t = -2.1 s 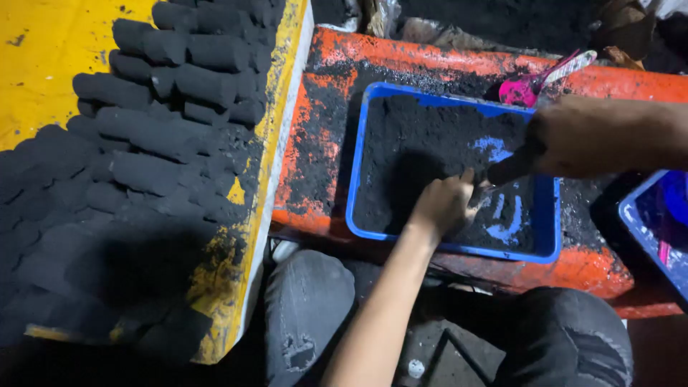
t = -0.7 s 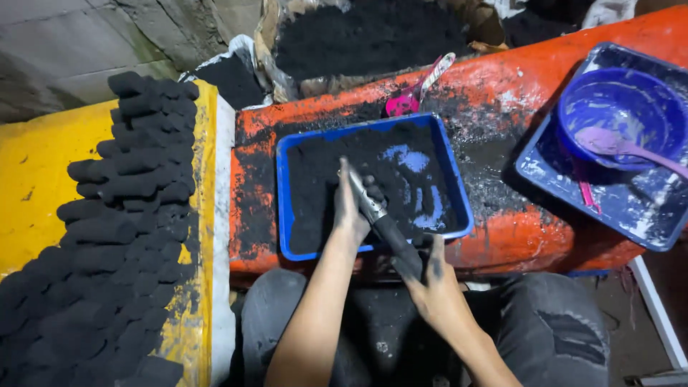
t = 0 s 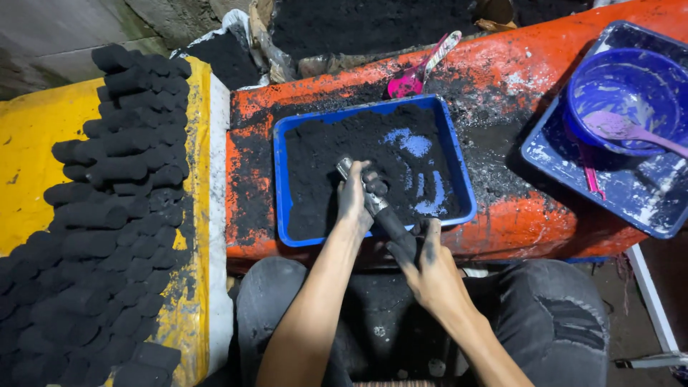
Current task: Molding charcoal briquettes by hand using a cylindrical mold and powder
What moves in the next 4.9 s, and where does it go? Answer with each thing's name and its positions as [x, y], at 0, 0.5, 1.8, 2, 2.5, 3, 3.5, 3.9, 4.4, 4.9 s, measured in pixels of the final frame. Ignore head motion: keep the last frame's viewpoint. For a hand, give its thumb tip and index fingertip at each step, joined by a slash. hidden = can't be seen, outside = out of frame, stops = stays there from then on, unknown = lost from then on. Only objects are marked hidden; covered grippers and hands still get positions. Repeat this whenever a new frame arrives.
metal cylindrical mold tube: [361, 187] [370, 193] [394, 154] [396, 159] [393, 163] [391, 167] [392, 166] [391, 165] [392, 165] [383, 156]
black plunger rod: [393, 229] [396, 229] [427, 176] [427, 178] [426, 179] [422, 184] [424, 182] [422, 180] stops
cylindrical charcoal briquette: hidden [341, 161] [341, 155] [348, 148] [252, 159] [41, 257] [72, 257] [80, 257] [85, 261] [85, 261]
left hand: [365, 163]/[368, 164] [383, 166]/[377, 179] [352, 182]/[337, 121] [358, 179]/[345, 116] [270, 192]/[227, 131] [76, 280]/outside [96, 274]/[15, 237] [106, 273]/[29, 239] [109, 270]/[13, 237] [267, 150]/[251, 129]
right hand: [392, 249]/[415, 232] [383, 239]/[418, 201] [420, 176]/[430, 160] [419, 178]/[428, 162] [421, 183]/[434, 171] [419, 188]/[432, 168] [418, 186]/[430, 173] [417, 185]/[429, 170] [418, 185]/[431, 161] [410, 174]/[420, 169]

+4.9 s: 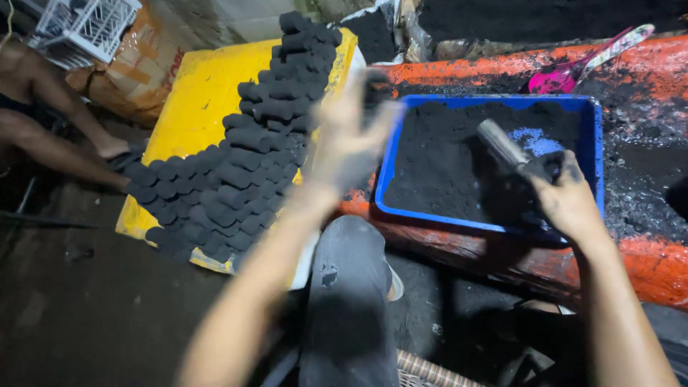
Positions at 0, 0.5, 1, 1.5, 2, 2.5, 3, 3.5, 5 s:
metal cylindrical mold tube: [502, 145] [480, 144] [477, 146] [514, 157] [507, 167] [502, 157] [425, 98] [429, 98] [468, 122]
black plunger rod: [541, 175] [511, 177] [529, 159] [633, 163] [602, 147] [603, 154] [551, 144] [436, 147] [436, 147]
left hand: [398, 102]/[390, 82] [476, 127]/[459, 118] [468, 129]/[464, 140] [505, 138]/[501, 131] [508, 182]/[507, 158] [498, 161]/[493, 152] [452, 98]/[449, 108] [456, 99]/[444, 99] [486, 135]/[478, 120]
right hand: [526, 171]/[541, 168] [502, 177]/[512, 167] [527, 173]/[554, 152] outside [652, 134]/[671, 147] [684, 137]/[678, 164] [565, 155]/[588, 147] [471, 167]/[470, 131] [467, 193]/[468, 171]

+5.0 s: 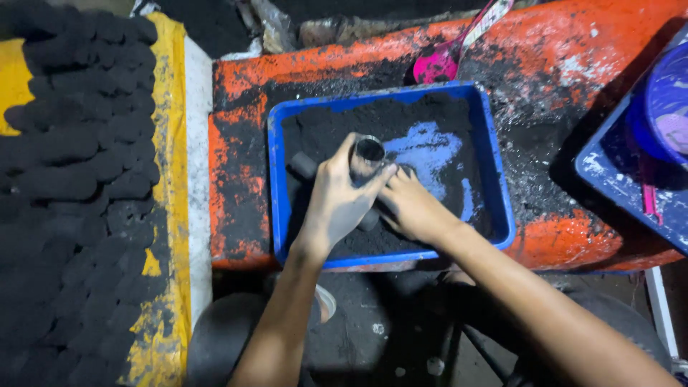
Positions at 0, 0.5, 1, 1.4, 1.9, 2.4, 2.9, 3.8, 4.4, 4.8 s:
metal cylindrical mold tube: [367, 158] [363, 160] [362, 165] [355, 165] [341, 154] [355, 156] [354, 158] [359, 160] stops
left hand: [392, 173]/[377, 153] [390, 169]/[375, 148] [389, 174]/[375, 158] [382, 172]/[368, 157] [369, 161]/[354, 149] [383, 164]/[371, 151] [381, 167]/[365, 154] [382, 168]/[368, 156] stops
right hand: [379, 218]/[374, 192] [430, 150]/[431, 115] [400, 143]/[438, 102] [368, 159]/[374, 106] [426, 163]/[419, 148] [374, 207]/[375, 177] [415, 137]/[427, 128] [442, 199]/[448, 197] [404, 240]/[383, 154] [410, 169]/[401, 136]

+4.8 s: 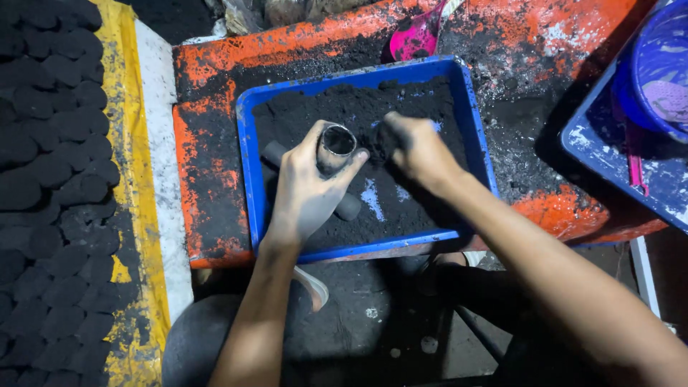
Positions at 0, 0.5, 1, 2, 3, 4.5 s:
left hand: [363, 157]/[346, 146] [367, 158]/[354, 146] [368, 161]/[354, 148] [360, 155]/[344, 143] [359, 155]/[346, 138] [355, 154]/[339, 133]
right hand: [393, 153]/[381, 119] [416, 110]/[422, 126] [422, 128]/[418, 100] [411, 128]/[414, 88] [370, 227]/[345, 183] [352, 213]/[336, 194]

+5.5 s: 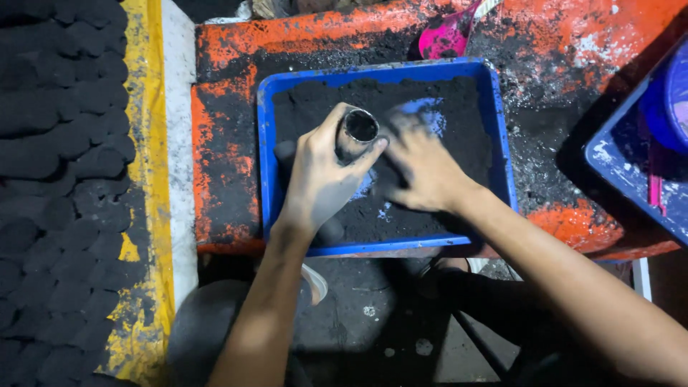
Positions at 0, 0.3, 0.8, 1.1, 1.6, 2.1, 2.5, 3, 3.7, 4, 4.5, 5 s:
left hand: [380, 145]/[368, 128] [382, 145]/[370, 133] [382, 145]/[369, 130] [383, 145]/[369, 129] [390, 142]/[365, 138] [391, 145]/[373, 135] stops
right hand: [382, 194]/[371, 132] [409, 149]/[404, 123] [427, 116]/[425, 97] [436, 118]/[436, 87] [468, 186]/[483, 189] [397, 137]/[433, 80] [424, 145]/[410, 129] [420, 87]/[455, 109] [355, 204]/[344, 166] [393, 159]/[384, 124] [404, 152]/[396, 115] [362, 189]/[377, 193]

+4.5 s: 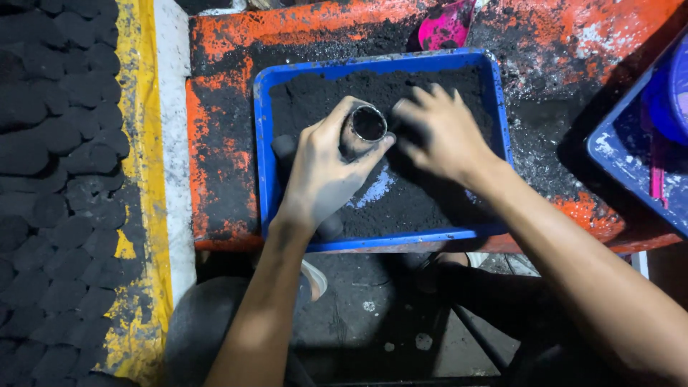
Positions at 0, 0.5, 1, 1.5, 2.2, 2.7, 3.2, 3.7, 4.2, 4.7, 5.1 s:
right hand: [404, 147]/[397, 108] [362, 184]/[377, 188] [419, 91]/[422, 94] [368, 183]/[347, 141] [446, 136]/[418, 86] [407, 202]/[400, 181] [384, 196]/[374, 159] [412, 131]/[411, 106] [419, 100]/[421, 80] [418, 133]/[403, 114] [410, 156]/[392, 118]

